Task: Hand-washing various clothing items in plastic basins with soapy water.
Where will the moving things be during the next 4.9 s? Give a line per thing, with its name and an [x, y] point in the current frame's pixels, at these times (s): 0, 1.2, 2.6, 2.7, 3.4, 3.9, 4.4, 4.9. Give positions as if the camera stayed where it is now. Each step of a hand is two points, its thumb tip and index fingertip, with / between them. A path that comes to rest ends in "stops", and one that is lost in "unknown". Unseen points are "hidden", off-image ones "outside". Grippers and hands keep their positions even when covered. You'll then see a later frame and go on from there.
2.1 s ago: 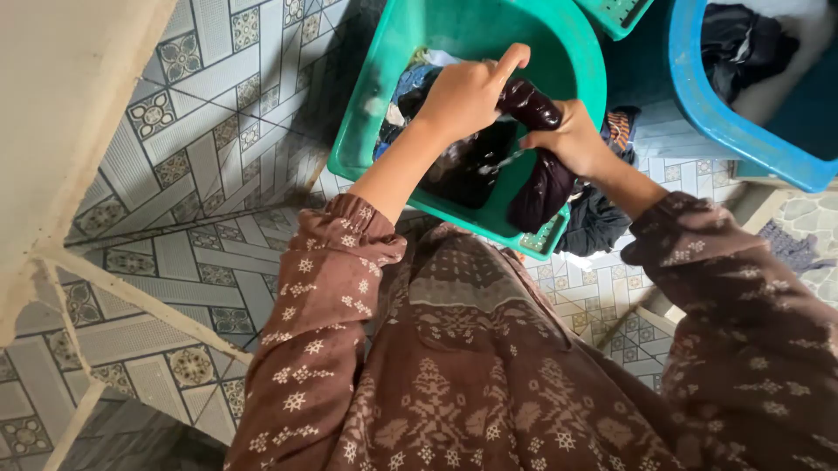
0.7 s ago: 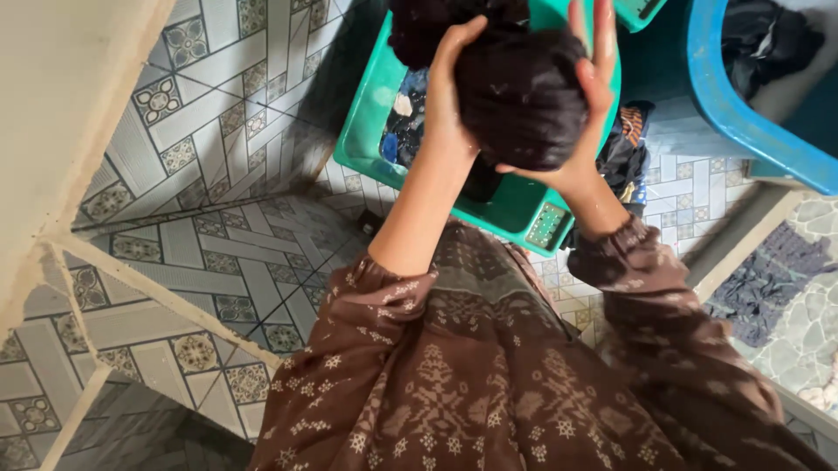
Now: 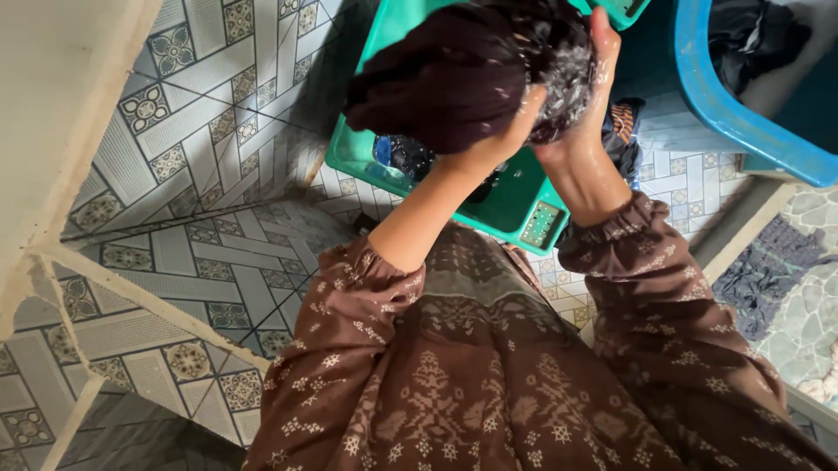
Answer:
dark maroon garment: [471, 76] [510, 155] [617, 190] [623, 182] [653, 162] [684, 74] [655, 21] [655, 21]
left hand: [546, 95]/[528, 60] [568, 204]/[586, 174] [644, 167]/[649, 158] [662, 151]/[676, 135] [675, 143]/[707, 142] [712, 69]/[713, 13] [617, 100]/[630, 83] [483, 161]/[489, 152]
right hand: [606, 14]/[538, 16] [597, 200]/[593, 154] [809, 225]/[809, 219] [830, 217]/[822, 197] [760, 178]/[711, 142] [784, 116]/[804, 58] [722, 113]/[696, 106] [578, 136]/[559, 136]

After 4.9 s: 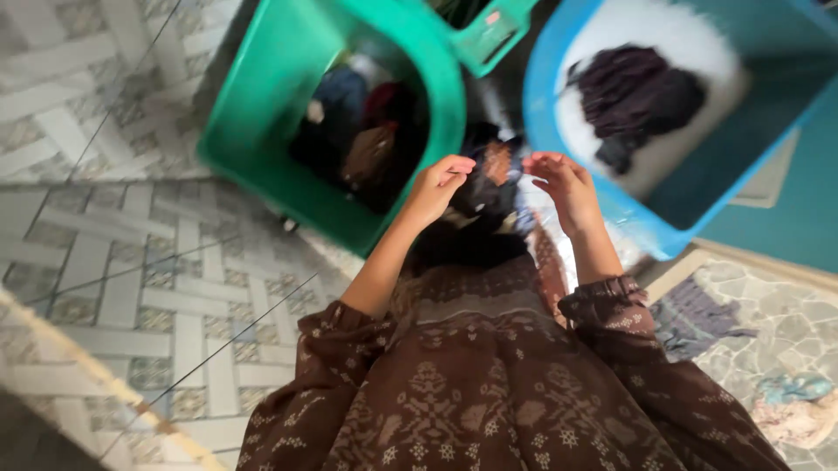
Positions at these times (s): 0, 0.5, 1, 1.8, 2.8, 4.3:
blue garment: [340, 97] [340, 97] [340, 97] [370, 118] [349, 177] [394, 180]
left hand: [466, 174]/[473, 166] [331, 190]/[334, 179] [292, 135]/[295, 123] [297, 138]/[299, 132] [324, 174]/[314, 161] [371, 136]/[370, 140]
right hand: [553, 161]/[536, 159] [465, 187]/[454, 186] [381, 144]/[374, 146] [371, 146]/[372, 146] [363, 167]/[355, 162] [407, 158]/[401, 163]

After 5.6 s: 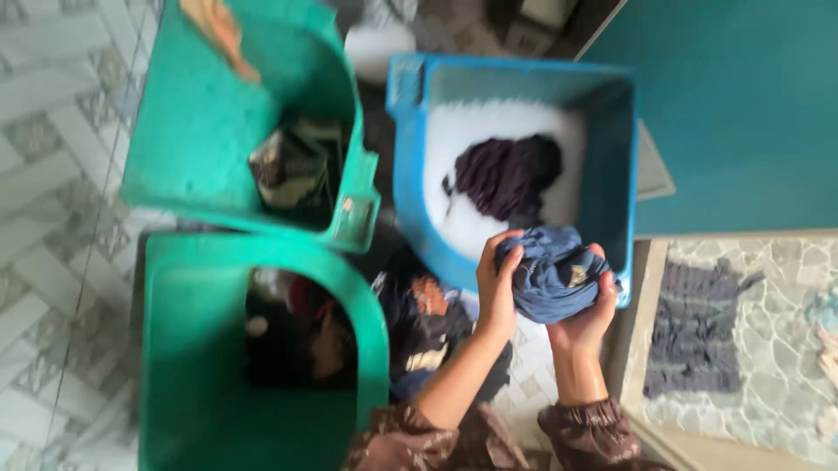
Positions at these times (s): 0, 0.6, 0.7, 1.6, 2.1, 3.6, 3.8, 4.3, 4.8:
blue garment: [553, 272] [535, 204] [527, 196] [504, 174] stops
small grey cloth: hidden hidden hidden hidden hidden [326, 324] [313, 346] [321, 335] [377, 267]
left hand: [520, 247]/[519, 235] [489, 176]/[517, 156] [486, 178]/[499, 144] [241, 327]/[265, 313] [263, 344]/[284, 336] [316, 328]/[319, 335] [313, 343]/[320, 333] [325, 326]/[328, 325] [376, 264]/[367, 250]
right hand: [614, 274]/[593, 245] [645, 197]/[606, 165] [615, 187]/[601, 161] [366, 255]/[362, 267] [399, 292]/[401, 287] [323, 303]/[317, 311] [293, 339]/[293, 329] [296, 330]/[305, 335] [394, 260]/[380, 243]

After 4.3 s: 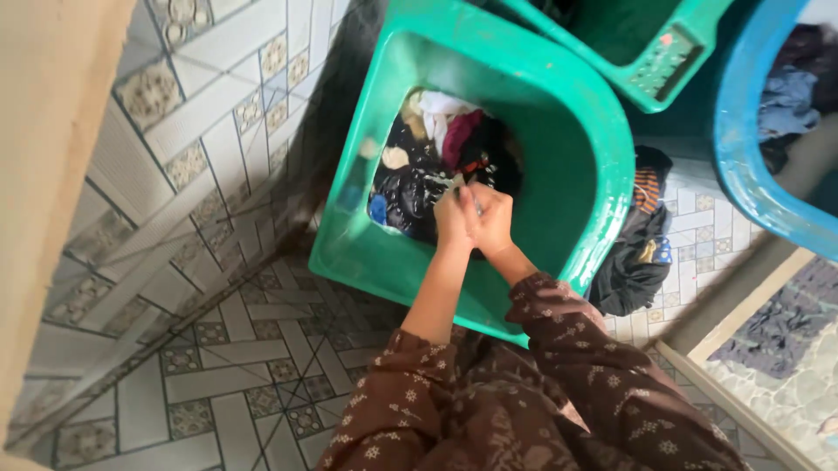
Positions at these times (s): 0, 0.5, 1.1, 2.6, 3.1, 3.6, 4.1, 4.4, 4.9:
small grey cloth: [471, 203] [806, 249] outside hidden hidden hidden hidden hidden hidden
black ribbed garment: hidden hidden hidden [511, 186] [507, 186] [615, 214] outside [668, 334] [735, 374]
left hand: [472, 187]/[467, 183] outside outside [445, 163]/[455, 159] [426, 175]/[438, 172] [540, 228]/[562, 189] [568, 273]/[561, 241] [614, 315]/[603, 278] [710, 401]/[718, 332]
right hand: [459, 191]/[465, 201] [809, 239]/[795, 186] outside [525, 153]/[522, 153] [514, 175]/[509, 176] [682, 208]/[677, 212] outside [755, 334]/[755, 306] [773, 323]/[784, 289]

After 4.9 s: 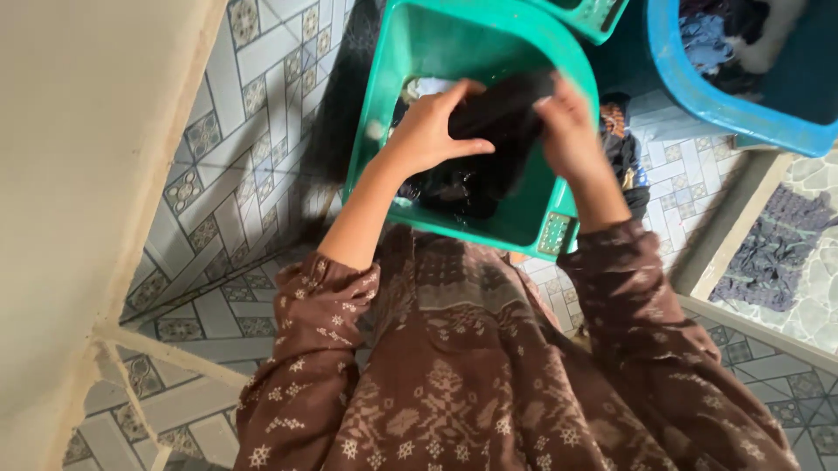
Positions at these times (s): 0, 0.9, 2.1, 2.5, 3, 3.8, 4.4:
black ribbed garment: [500, 124] [534, 84] [504, 127] [500, 120] [511, 149] [617, 115] [524, 143]
left hand: [485, 141]/[477, 92] [516, 37]/[534, 25] [428, 89]/[433, 80] [542, 109]/[533, 102] [422, 145]/[432, 150] [502, 144]/[500, 145] [523, 73]/[519, 68]
right hand: [538, 104]/[533, 76] [606, 73]/[607, 51] [605, 103]/[596, 88] [519, 150]/[516, 133] [588, 108]/[531, 101] [771, 134]/[757, 50] [549, 157]/[541, 146]

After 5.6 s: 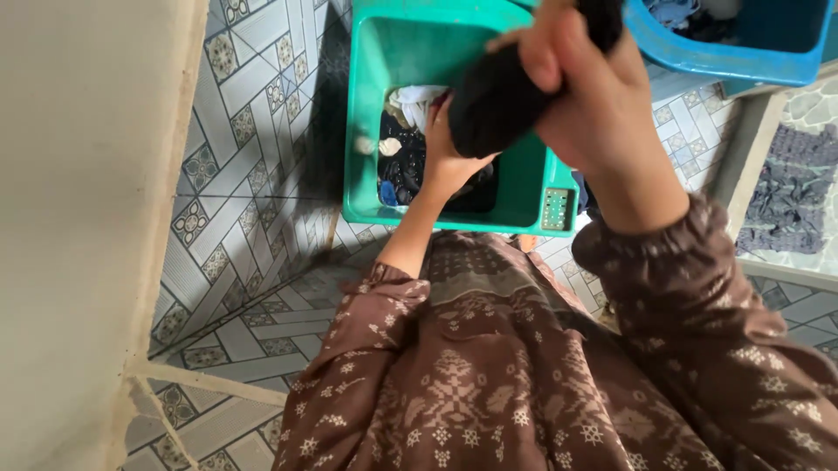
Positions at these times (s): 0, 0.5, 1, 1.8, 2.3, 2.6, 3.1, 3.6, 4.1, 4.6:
black ribbed garment: [504, 94] [496, 110] [449, 176] [463, 191] [404, 200] [450, 124] [466, 129] [538, 94] [763, 14] outside
left hand: [499, 146]/[460, 89] [495, 118]/[479, 77] [415, 158]/[461, 155] [426, 187]/[447, 176] [357, 159]/[399, 129] [402, 117]/[395, 125] [459, 145]/[445, 142] [429, 56]/[454, 59] outside outside
right hand: [571, 27]/[560, 66] [479, 166]/[504, 61] [445, 216]/[443, 180] [501, 142]/[489, 122] [411, 233]/[408, 209] [476, 95]/[447, 89] [446, 110]/[433, 124] [603, 104]/[555, 86] outside outside

